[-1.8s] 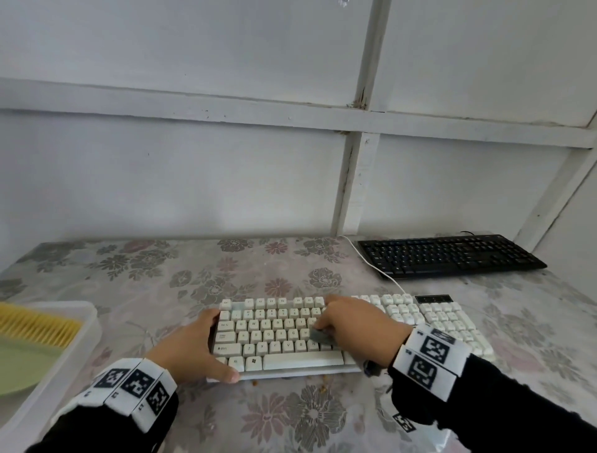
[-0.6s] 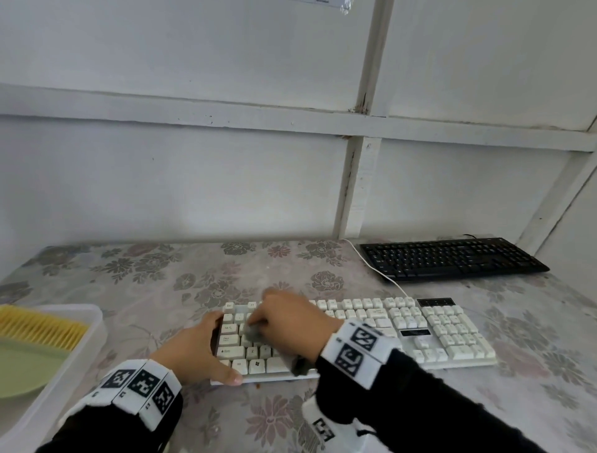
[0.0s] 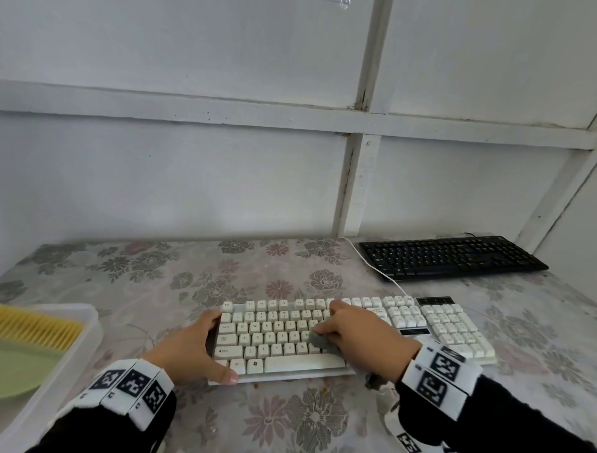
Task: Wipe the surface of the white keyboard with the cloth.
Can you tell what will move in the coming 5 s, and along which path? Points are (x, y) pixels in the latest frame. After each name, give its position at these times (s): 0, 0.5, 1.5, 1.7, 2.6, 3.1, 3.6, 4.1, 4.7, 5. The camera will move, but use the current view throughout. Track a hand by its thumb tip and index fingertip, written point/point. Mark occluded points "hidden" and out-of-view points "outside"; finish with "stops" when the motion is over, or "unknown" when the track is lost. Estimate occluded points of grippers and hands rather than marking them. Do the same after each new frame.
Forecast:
grey cloth: (324, 342) (343, 342) (370, 337) (389, 335) (410, 338) (412, 337) (412, 334) (441, 329) (480, 330) (450, 333)
right hand: (321, 332)/(325, 348) (346, 329)/(334, 335) (359, 329)/(365, 336) (380, 322)/(380, 328) (408, 326)/(398, 333) (408, 326)/(396, 334) (405, 326)/(401, 331) (443, 315)/(434, 323) (474, 318)/(465, 328) (445, 320)/(432, 319)

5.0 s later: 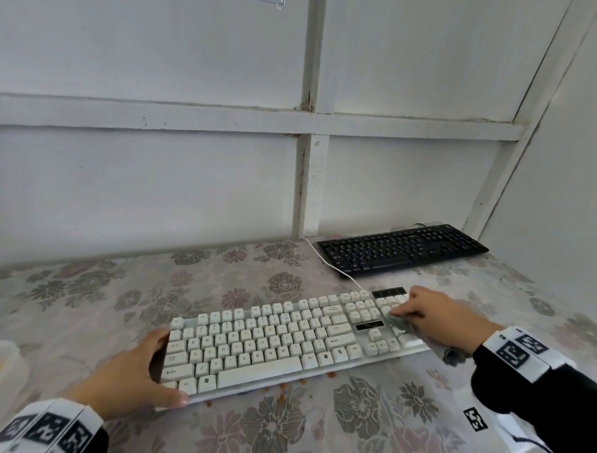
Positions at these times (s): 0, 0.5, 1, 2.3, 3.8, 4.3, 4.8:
grey cloth: (401, 322) (413, 315) (384, 329) (167, 379) (275, 359) (368, 339) (312, 356)
left hand: (192, 403)/(180, 327) (195, 408)/(183, 329) (192, 402)/(180, 326) (185, 408)/(178, 327) (188, 417)/(182, 325) (190, 409)/(182, 326) (184, 419)/(182, 328)
right hand: (396, 310)/(385, 311) (405, 304)/(395, 304) (362, 301)/(349, 299) (164, 372)/(155, 369) (264, 347)/(261, 354) (351, 331)/(354, 337) (298, 351)/(311, 368)

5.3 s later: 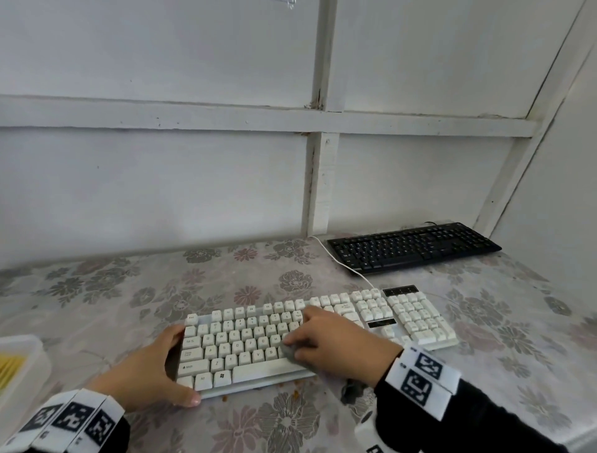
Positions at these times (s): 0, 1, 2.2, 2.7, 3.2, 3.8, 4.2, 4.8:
grey cloth: (293, 353) (416, 328) (457, 329) (448, 328) (447, 323) (192, 385) (247, 376) (205, 362)
left hand: (206, 409)/(196, 324) (205, 410)/(196, 324) (203, 417)/(202, 323) (203, 414)/(200, 323) (206, 413)/(197, 323) (192, 418)/(193, 321) stops
right hand: (284, 349)/(286, 359) (400, 323)/(403, 335) (443, 317)/(436, 318) (428, 322)/(429, 322) (431, 308)/(433, 313) (190, 378)/(175, 375) (244, 369)/(232, 367) (199, 360)/(190, 350)

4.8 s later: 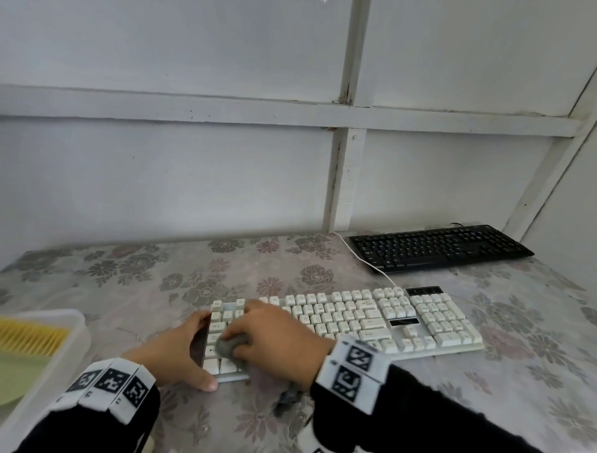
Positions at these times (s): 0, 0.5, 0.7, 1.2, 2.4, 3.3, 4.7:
grey cloth: (231, 346) (296, 359) (345, 353) (350, 358) (444, 348) hidden hidden
left hand: (219, 398)/(219, 312) (220, 395)/(219, 309) (221, 391)/(219, 309) (221, 394)/(218, 309) (221, 395)/(221, 311) (229, 389)/(223, 314) (227, 374)/(219, 319)
right hand: (227, 344)/(218, 334) (295, 353)/(287, 355) (340, 343)/(330, 346) (340, 350)/(325, 340) (423, 339)/(414, 339) (442, 323)/(433, 322) (442, 355)/(432, 343)

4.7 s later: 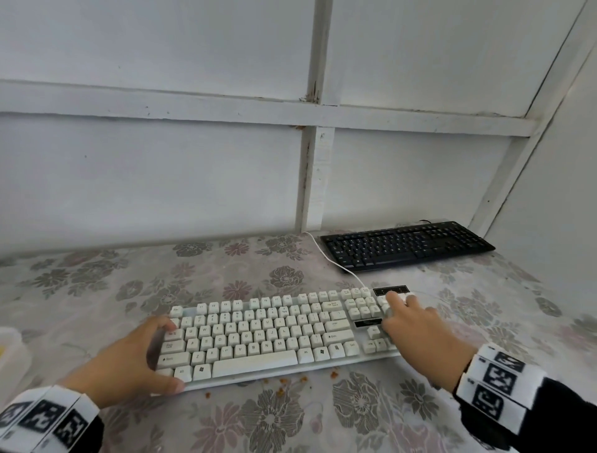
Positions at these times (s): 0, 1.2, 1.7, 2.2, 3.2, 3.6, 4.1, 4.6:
grey cloth: hidden (394, 298) (406, 302) (445, 346) (448, 335) (461, 355) (432, 313) (400, 318)
left hand: (186, 387)/(179, 328) (186, 392)/(180, 329) (186, 396)/(180, 325) (186, 403)/(181, 316) (189, 393)/(181, 315) (189, 394)/(179, 315) (190, 403)/(182, 321) (188, 392)/(181, 319)
right hand: (406, 352)/(397, 341) (386, 267)/(376, 278) (395, 272)/(385, 279) (426, 329)/(413, 312) (432, 316)/(426, 308) (447, 342)/(444, 342) (416, 290)/(411, 285) (373, 299)/(364, 291)

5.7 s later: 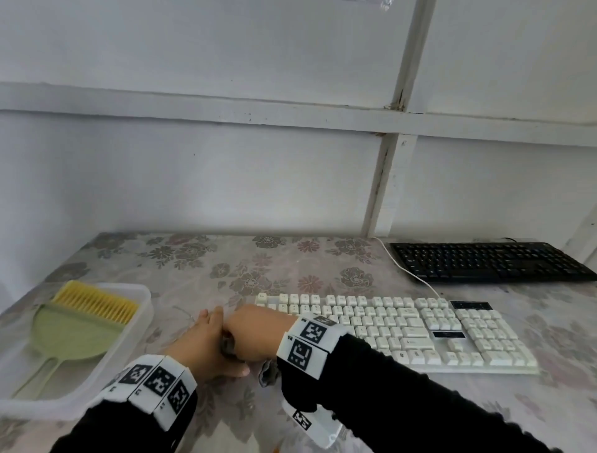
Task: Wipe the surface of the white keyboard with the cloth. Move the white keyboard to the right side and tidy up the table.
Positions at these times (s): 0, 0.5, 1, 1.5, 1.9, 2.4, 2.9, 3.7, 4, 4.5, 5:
grey cloth: (230, 346) (292, 363) (403, 377) (474, 371) (555, 367) (593, 357) (447, 316) (144, 303) (115, 300) (92, 346) (82, 368)
green dustpan with yellow-bristled brush: (78, 326) (78, 326) (78, 326) (78, 326) (78, 326) (78, 326) (78, 326) (78, 322) (42, 293) (26, 278) (74, 306)
left hand: (250, 365)/(219, 298) (272, 376)/(245, 292) (270, 369)/(258, 303) (271, 372)/(266, 305) (279, 375)/(268, 306) (273, 359)/(251, 284) (63, 337)/(106, 257) (38, 313)/(60, 301) (8, 270)/(36, 264) outside/(19, 240) (32, 288)/(50, 273)
right hand: (233, 340)/(233, 334) (285, 355)/(280, 345) (395, 357)/(385, 350) (471, 372)/(447, 345) (546, 364)/(537, 351) (581, 351)/(540, 314) (432, 301)/(422, 255) (138, 274)/(137, 250) (115, 274)/(113, 244) (89, 322)/(113, 298) (106, 324)/(104, 324)

